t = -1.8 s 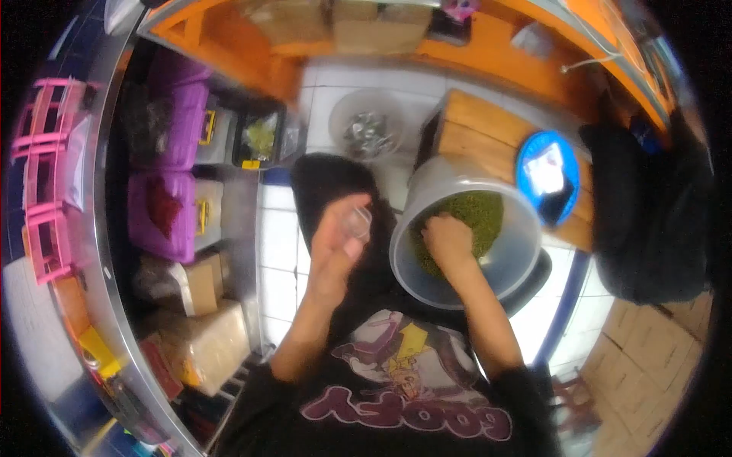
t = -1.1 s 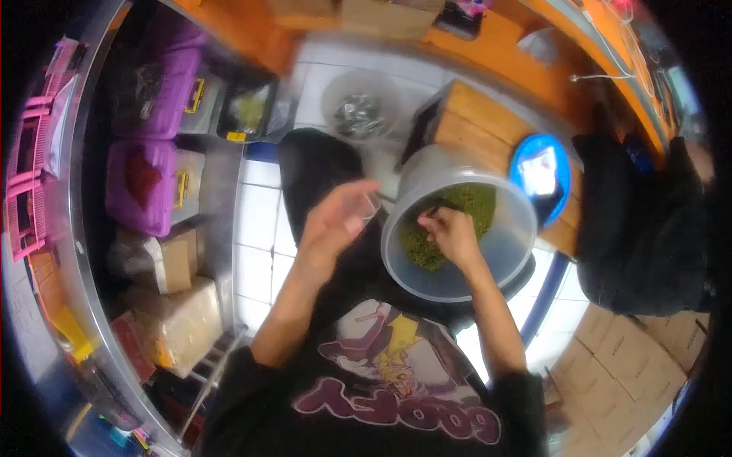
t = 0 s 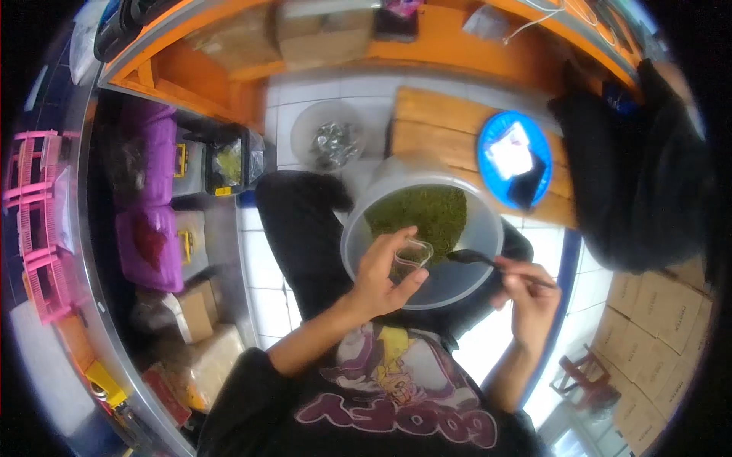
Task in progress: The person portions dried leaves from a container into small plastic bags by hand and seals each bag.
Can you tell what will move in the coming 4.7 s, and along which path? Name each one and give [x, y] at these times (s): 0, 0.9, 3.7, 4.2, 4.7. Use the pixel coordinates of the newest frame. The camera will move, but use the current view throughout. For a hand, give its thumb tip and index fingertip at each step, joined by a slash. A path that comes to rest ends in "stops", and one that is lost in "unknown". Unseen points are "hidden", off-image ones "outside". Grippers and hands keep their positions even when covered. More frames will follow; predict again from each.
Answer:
black spoon: [499, 265] [404, 231] hidden hidden hidden
small clear plastic bag: [408, 258] [424, 271] hidden hidden hidden
left hand: [426, 276]/[412, 232] [416, 271]/[413, 265] unknown
right hand: [508, 278]/[507, 268] [441, 275]/[443, 265] unknown

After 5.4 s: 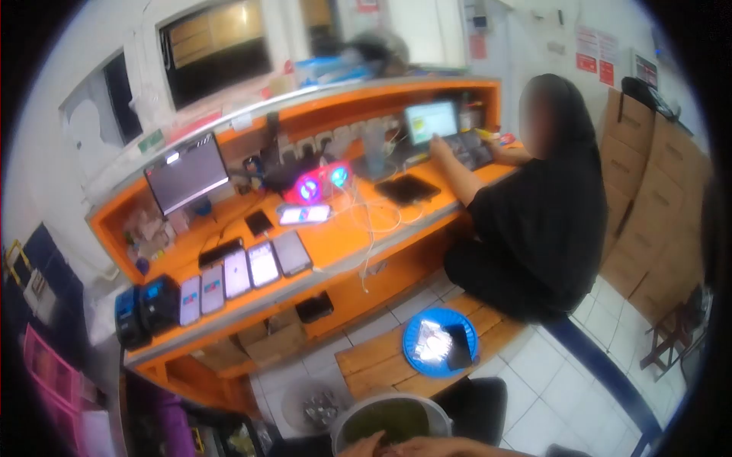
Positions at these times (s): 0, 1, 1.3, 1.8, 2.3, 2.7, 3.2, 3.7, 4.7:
black spoon: hidden hidden hidden [392, 432] [424, 426] [426, 423] [423, 426] [421, 427] [382, 442]
small clear plastic bag: hidden [299, 450] [295, 445] [306, 452] outside [363, 455] [373, 453] [371, 449] [392, 444]
left hand: [386, 447]/[381, 436] [291, 451]/[296, 439] [289, 448]/[294, 435] [305, 451]/[304, 438] outside/[345, 445] outside/[354, 439] outside/[364, 435] [385, 455]/[362, 435] [387, 449]/[385, 448]
right hand: [396, 456]/outside [376, 446]/[379, 442] [365, 444]/[363, 441] [377, 439]/[384, 439] [414, 420]/[415, 423] [417, 417]/[418, 420] [412, 423]/[413, 425] [418, 427]/[418, 418] [400, 445]/[394, 436]

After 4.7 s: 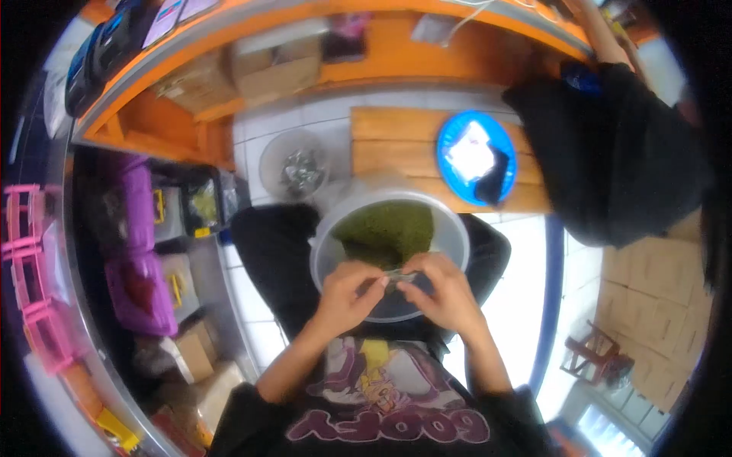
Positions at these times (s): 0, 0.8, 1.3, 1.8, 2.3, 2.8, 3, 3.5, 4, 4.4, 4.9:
small clear plastic bag: hidden hidden [498, 175] [397, 284] [394, 278] [384, 291] [384, 327] [391, 326] [253, 269] [230, 273] [236, 269]
left hand: [385, 283]/[383, 277] [266, 196]/[256, 187] [304, 253]/[316, 243] [389, 290]/[391, 291] [398, 299]/[390, 293] [375, 300]/[365, 303] [376, 309]/[368, 313] [392, 338]/[382, 310] [267, 277]/[254, 247] [230, 280]/[232, 251] [235, 279]/[239, 246]
right hand: [407, 286]/[407, 270] [462, 176]/[463, 168] [496, 184]/[500, 186] [412, 293]/[418, 265] [397, 298]/[406, 278] [395, 314]/[392, 304] [377, 350]/[387, 342] [408, 326]/[383, 319] [356, 253]/[364, 255] [359, 255]/[363, 253] [348, 255]/[346, 248]

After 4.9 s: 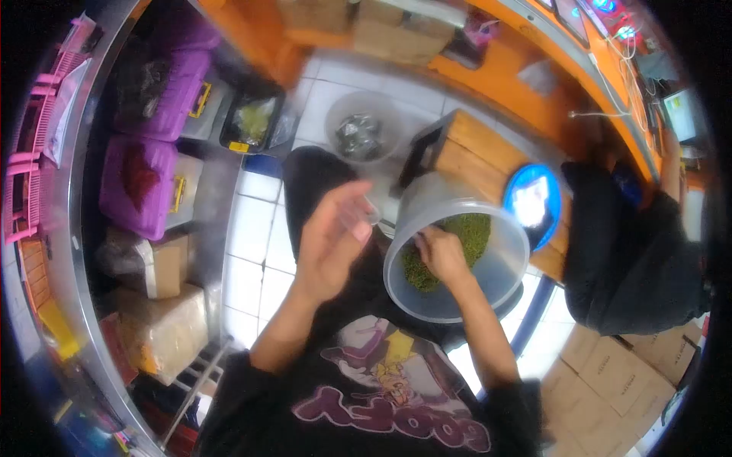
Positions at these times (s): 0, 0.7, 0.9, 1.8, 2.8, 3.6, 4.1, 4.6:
black spoon: hidden [454, 260] [475, 273] [489, 283] [455, 251] stops
small clear plastic bag: [358, 213] [380, 229] [396, 254] [460, 275] [471, 279] [397, 112] hidden hidden
left hand: [363, 225]/[364, 188] [392, 249]/[385, 204] [407, 278]/[404, 227] [462, 293]/[466, 252] [459, 280]/[458, 272] [389, 100]/[383, 94] [322, 175]/[315, 165] [517, 283]/[520, 266]
right hand: [418, 240]/[417, 233] [458, 254]/[456, 258] [488, 269]/[483, 271] [492, 300]/[502, 285] [471, 294]/[495, 258] [550, 236]/[560, 226] [523, 220]/[524, 221] [511, 303]/[523, 303]

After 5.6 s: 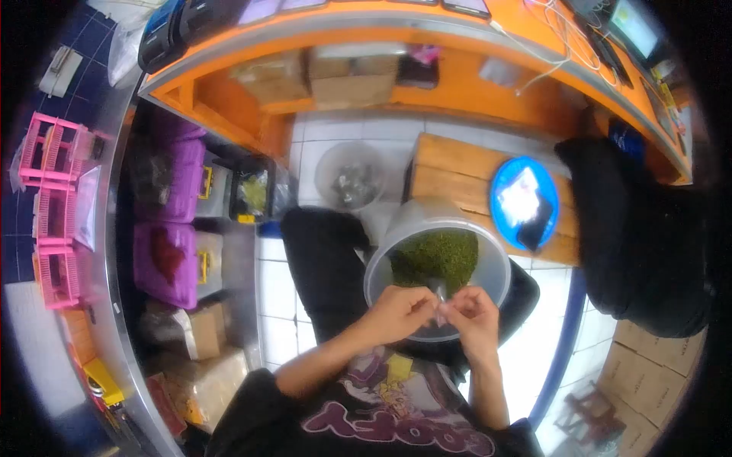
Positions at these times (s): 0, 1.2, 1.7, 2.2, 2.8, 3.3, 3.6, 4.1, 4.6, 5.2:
black spoon: [414, 270] [414, 270] hidden hidden [403, 269] [417, 261] [408, 266] [437, 275] [462, 284] [474, 299]
small clear plastic bag: [440, 302] [437, 316] [327, 235] [334, 233] [334, 234] [334, 235] [334, 237] [337, 235] [342, 265] [437, 291]
left hand: [440, 307]/[436, 309] [429, 331]/[429, 293] [316, 223]/[331, 222] [323, 221]/[336, 221] [324, 222]/[337, 221] [326, 222]/[340, 220] [325, 224]/[338, 223] [327, 224]/[340, 221] [352, 280]/[346, 245] [442, 308]/[439, 271]
right hand: [444, 309]/[452, 296] [457, 305]/[434, 301] [403, 271]/[409, 270] [399, 275]/[391, 266] [400, 269]/[400, 266] [408, 265]/[410, 262] [402, 268]/[405, 266] [432, 272]/[436, 274] [470, 280]/[468, 282] [485, 302]/[486, 298]

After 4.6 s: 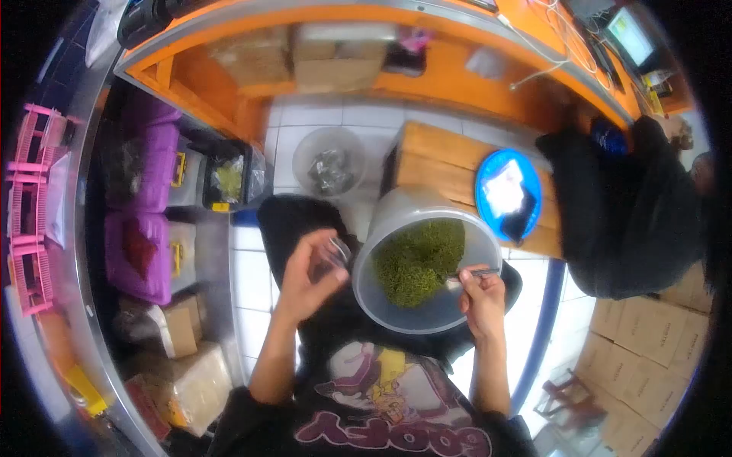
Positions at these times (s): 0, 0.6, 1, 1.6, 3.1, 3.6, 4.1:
black spoon: [455, 275] [471, 291] [458, 287] hidden [413, 257] stops
small clear plastic bag: [332, 256] [433, 283] [427, 282] [435, 296] [434, 308] hidden hidden
left hand: [344, 273]/[334, 235] [439, 301]/[437, 262] [433, 297]/[426, 261] [430, 297]/[431, 272] [424, 309]/[425, 304] [326, 146]/[324, 147] [288, 226]/[291, 220]
right hand: [464, 271]/[462, 273] [484, 294]/[484, 290] [459, 299]/[467, 284] [443, 304]/[444, 297] [442, 315]/[460, 273] [513, 212]/[515, 204] [495, 207]/[495, 209]

